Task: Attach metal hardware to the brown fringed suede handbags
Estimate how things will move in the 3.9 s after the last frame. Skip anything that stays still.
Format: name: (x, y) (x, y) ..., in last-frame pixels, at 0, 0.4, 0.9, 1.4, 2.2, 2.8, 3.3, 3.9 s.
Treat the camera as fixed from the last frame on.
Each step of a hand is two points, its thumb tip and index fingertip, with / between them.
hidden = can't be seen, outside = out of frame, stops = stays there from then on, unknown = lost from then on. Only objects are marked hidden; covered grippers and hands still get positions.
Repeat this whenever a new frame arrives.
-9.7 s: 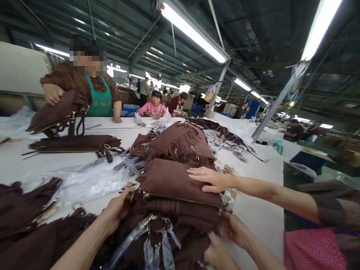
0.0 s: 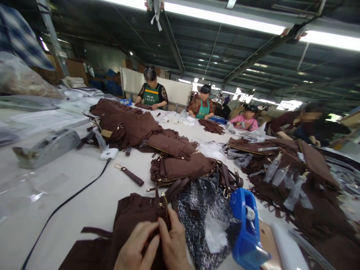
brown fringed suede handbag: (134, 225) (125, 230) (123, 229) (120, 229) (120, 231) (117, 233) stops
left hand: (157, 238)/(161, 226) (160, 211)/(161, 217) (156, 208)/(157, 225) (155, 209)/(156, 225) (154, 211)/(155, 229) (157, 219)/(157, 205) (157, 214)/(159, 204) (157, 218)/(160, 205)
right hand: (162, 218)/(160, 207) (164, 228)/(165, 220) (156, 196)/(154, 200) (153, 197)/(156, 205) (151, 199)/(154, 202) (159, 214)/(164, 222) (162, 214)/(166, 205) (165, 217)/(161, 225)

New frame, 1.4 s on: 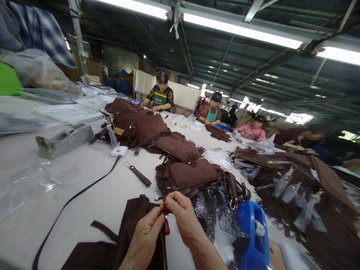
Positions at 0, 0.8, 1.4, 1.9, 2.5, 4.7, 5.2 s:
brown fringed suede handbag: (133, 229) (132, 230) (130, 232) (131, 235) (130, 235) (105, 149) (119, 196)
left hand: (166, 212)/(165, 229) (165, 214)/(165, 232) (167, 223)/(168, 208) (169, 218)/(169, 207) (168, 222)/(171, 208) unknown
right hand: (166, 200)/(168, 209) (163, 202)/(166, 205) (171, 218)/(174, 226) (173, 218)/(175, 210) (175, 221)/(170, 229) (129, 250)/(151, 195) (145, 246)/(149, 236)

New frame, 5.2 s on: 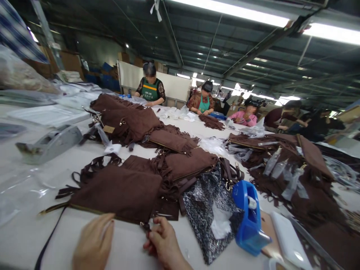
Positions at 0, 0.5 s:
left hand: (120, 228)/(121, 219) (143, 228)/(150, 220)
right hand: (150, 233)/(153, 225) (174, 238)/(172, 234)

